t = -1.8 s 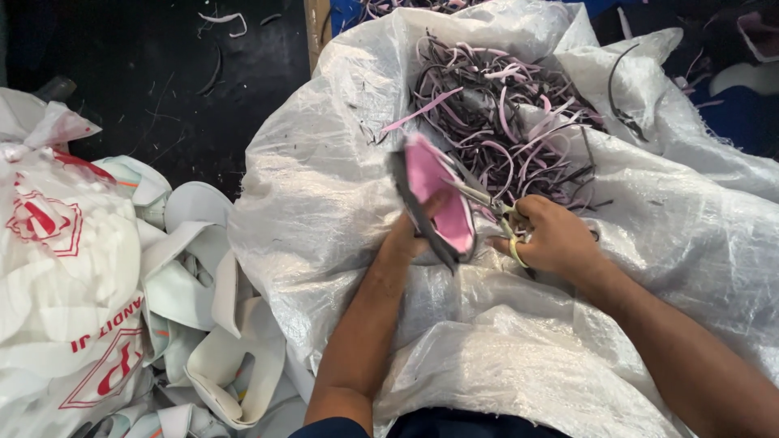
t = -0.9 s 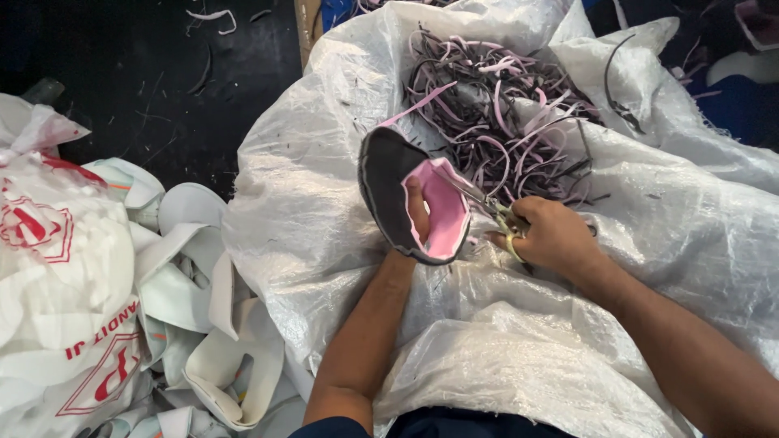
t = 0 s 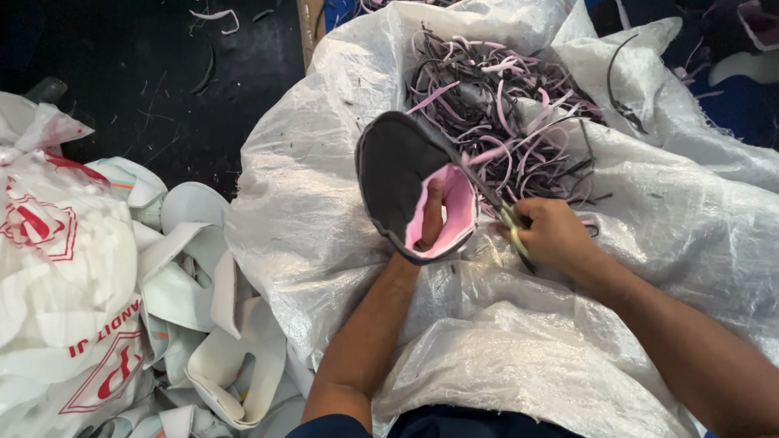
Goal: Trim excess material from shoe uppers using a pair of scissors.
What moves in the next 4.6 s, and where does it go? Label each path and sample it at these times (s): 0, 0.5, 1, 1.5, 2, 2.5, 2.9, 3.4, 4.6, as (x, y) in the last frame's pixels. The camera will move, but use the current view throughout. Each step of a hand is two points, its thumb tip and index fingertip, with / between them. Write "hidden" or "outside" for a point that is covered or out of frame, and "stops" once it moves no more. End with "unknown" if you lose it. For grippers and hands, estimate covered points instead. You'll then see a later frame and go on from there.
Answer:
metal scissors with yellow-green handles: (499, 207) (500, 191) (523, 179) (515, 170) (499, 194) (503, 190) (497, 198) (497, 198) (500, 189)
navy shoe upper with pink lining: (414, 186) (415, 187) (435, 181) (461, 210) (475, 254) (422, 208) (445, 202) (448, 201) (402, 153)
left hand: (438, 183)/(450, 178) (433, 183)/(445, 177) (445, 184)/(461, 178) (433, 189)/(423, 165) (463, 203)/(459, 183) (424, 174)/(433, 172) (436, 179)/(435, 180) (449, 182)/(452, 183) (410, 175)/(413, 163)
right hand: (492, 230)/(513, 229) (494, 224)/(525, 207) (500, 219)/(507, 195) (502, 210)/(515, 197) (494, 229)/(493, 223) (498, 229)/(524, 206) (509, 227)/(522, 214) (504, 228)/(511, 222) (490, 233)/(522, 221)

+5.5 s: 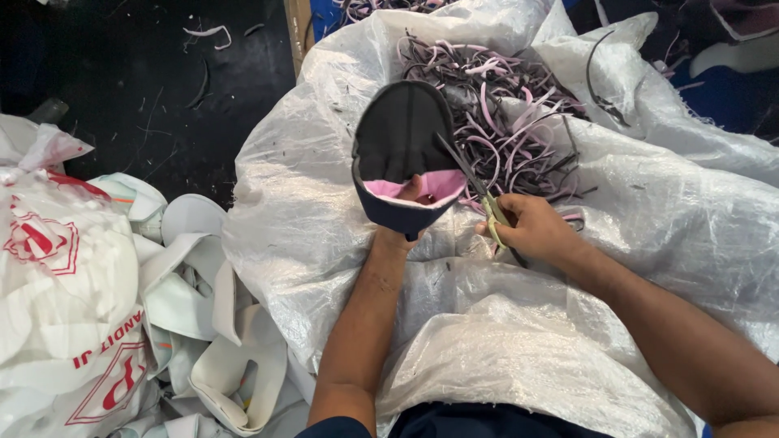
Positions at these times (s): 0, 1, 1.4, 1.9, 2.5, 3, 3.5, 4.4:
metal scissors with yellow-green handles: (482, 195) (488, 189) (497, 179) (499, 166) (514, 162) (503, 180) stops
navy shoe upper with pink lining: (408, 158) (412, 163) (432, 168) (424, 167) (413, 172) (401, 204) (409, 190) (412, 185)
left hand: (413, 178)/(429, 171) (423, 190)/(433, 192) (447, 195)/(460, 192) (437, 194)/(440, 182) (430, 207)/(432, 181) (395, 231)/(400, 190) (408, 211)/(399, 162) (406, 204)/(396, 166)
right hand: (476, 230)/(499, 230) (481, 224)/(500, 218) (496, 206)/(508, 203) (499, 205)/(522, 187) (510, 191)/(537, 187) (503, 208)/(531, 197) (499, 209)/(534, 192) (497, 208)/(534, 205)

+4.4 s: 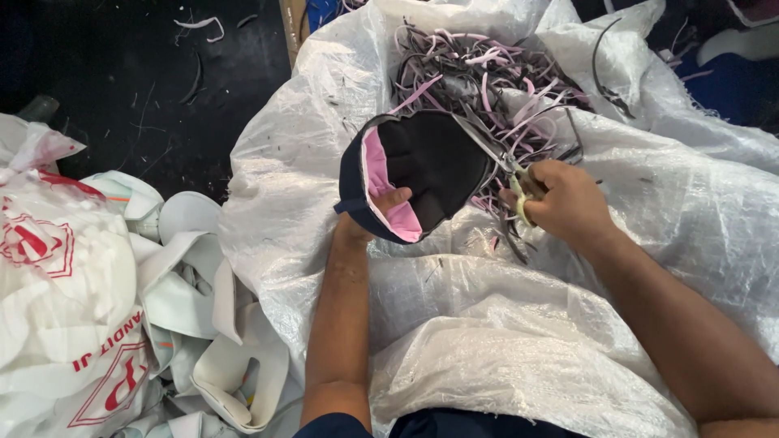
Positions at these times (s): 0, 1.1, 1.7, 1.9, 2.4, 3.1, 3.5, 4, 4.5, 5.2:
metal scissors with yellow-green handles: (508, 165) (535, 162) (521, 176) (533, 158) (500, 179) (511, 170) (485, 178) (486, 180) (483, 180) (487, 189)
navy shoe upper with pink lining: (414, 176) (409, 191) (421, 204) (421, 204) (451, 223) (423, 197) (425, 202) (429, 204) (434, 208) (421, 194)
left hand: (408, 196)/(397, 158) (403, 206)/(393, 158) (411, 222)/(411, 165) (413, 220)/(413, 161) (435, 211)/(434, 153) (389, 161)/(397, 150) (388, 164)/(398, 155) (396, 163)/(411, 156) (395, 165)/(412, 155) (391, 166)/(391, 164)
right hand: (501, 199)/(539, 195) (541, 194)/(568, 188) (538, 203)/(555, 190) (534, 197)/(570, 191) (494, 217)/(498, 213) (530, 209)/(543, 176) (514, 206)/(519, 187) (515, 206)/(517, 185) (513, 206)/(518, 191) (512, 210)/(513, 199)

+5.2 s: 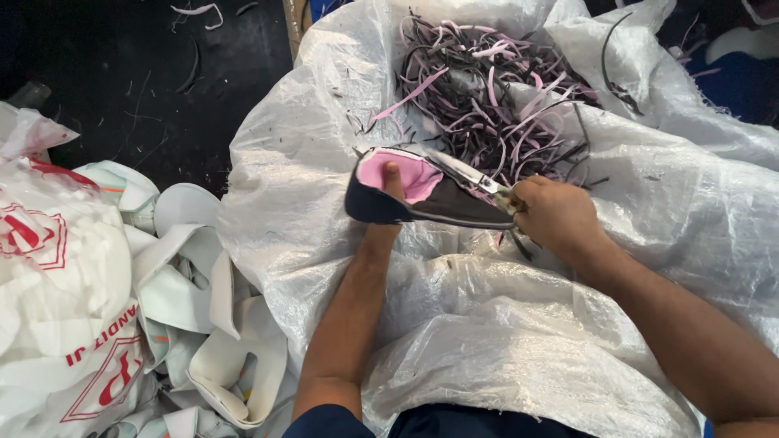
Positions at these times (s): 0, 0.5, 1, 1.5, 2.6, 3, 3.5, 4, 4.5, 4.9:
metal scissors with yellow-green handles: (492, 189) (502, 182) (494, 190) (505, 180) (550, 139) (530, 145) (523, 156) (545, 134) (509, 166) (510, 159)
navy shoe upper with pink lining: (424, 191) (423, 194) (429, 192) (383, 143) (427, 169) (415, 138) (416, 136) (466, 168) (431, 146) (440, 156)
left hand: (394, 162)/(395, 160) (378, 173)/(382, 168) (383, 173)/(383, 158) (382, 156)/(398, 150) (394, 154)/(398, 132) (388, 186)/(393, 149) (393, 178)/(395, 153) (471, 201)/(478, 202) (438, 170)/(453, 180) (462, 179)/(478, 189)
right hand: (516, 210)/(517, 199) (522, 216)/(527, 193) (522, 215)/(519, 206) (502, 206)/(519, 202) (524, 171)/(531, 178) (512, 180)/(525, 185) (509, 189)/(524, 193) (523, 175)/(526, 178) (498, 208)/(536, 197) (513, 198)/(533, 186)

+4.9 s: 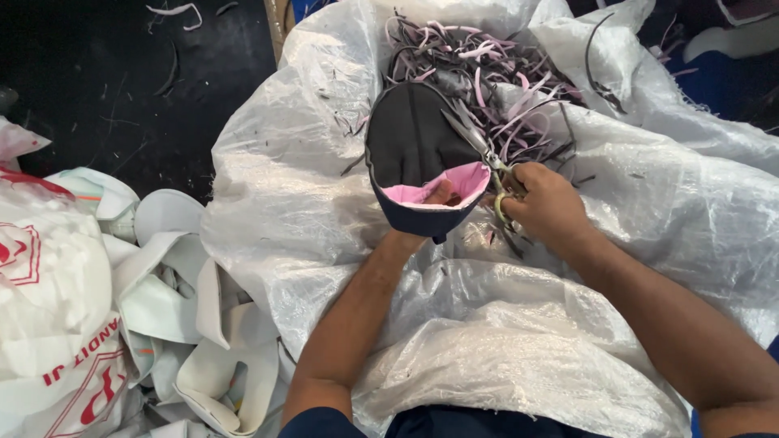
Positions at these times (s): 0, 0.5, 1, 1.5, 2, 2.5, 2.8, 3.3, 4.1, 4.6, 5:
metal scissors with yellow-green handles: (493, 162) (501, 166) (526, 132) (530, 124) (524, 133) (523, 144) (585, 123) (731, 99) outside outside outside
navy shoe upper with pink lining: (425, 161) (435, 164) (290, 163) outside stops
left hand: (447, 182)/(463, 192) (452, 187)/(462, 200) (309, 170)/(318, 149) (679, 265)/(733, 235) (518, 330)/(516, 311) (542, 425)/(575, 407) outside/(556, 434) outside (459, 189)/(449, 175) (473, 201)/(464, 179) (455, 174)/(436, 132)
right hand: (497, 200)/(516, 188) (509, 199)/(516, 184) (505, 171)/(505, 181) (508, 170)/(501, 180) (506, 171)/(506, 186) (506, 165)/(510, 177) (551, 166)/(557, 169) (676, 164)/(690, 160) outside/(558, 28) outside outside

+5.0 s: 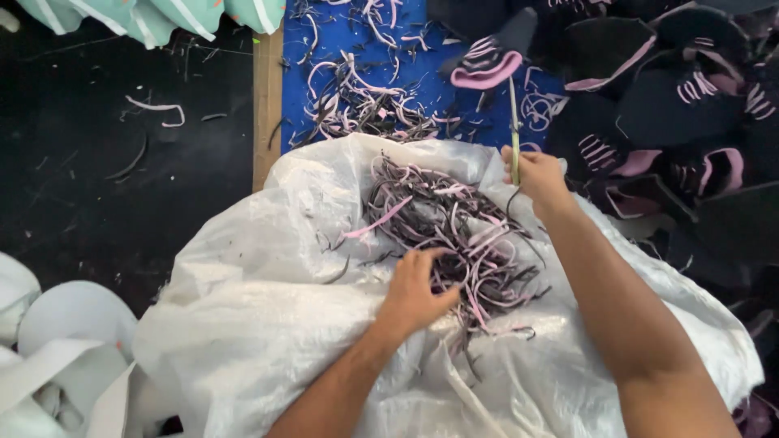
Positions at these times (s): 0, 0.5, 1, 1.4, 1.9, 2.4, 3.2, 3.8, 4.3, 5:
metal scissors with yellow-green handles: (515, 131) (542, 205) (573, 194) (584, 188) (586, 190) (605, 187) (563, 222) (520, 259) (500, 269) (485, 266)
navy shoe upper with pink lining and laces: (492, 55) (517, 98) (517, 98) (517, 98) (517, 98) (505, 83) (458, 116) (458, 278) (489, 305) (465, 284)
left hand: (452, 289)/(436, 251) (451, 271)/(442, 252) (493, 191)/(484, 178) (530, 162)/(521, 136) (518, 161)/(507, 130) (507, 160)/(503, 122) (440, 135)/(423, 119) (415, 310)/(414, 283) (450, 322)/(436, 286) (440, 303)/(439, 291)
right hand: (505, 153)/(505, 163) (531, 224)/(519, 231) (556, 210)/(534, 215) (565, 203)/(544, 212) (565, 205)/(546, 214) (573, 220)/(549, 223) (532, 266)/(514, 263) (497, 297)/(497, 281) (481, 310)/(486, 303) (472, 303)/(478, 297)

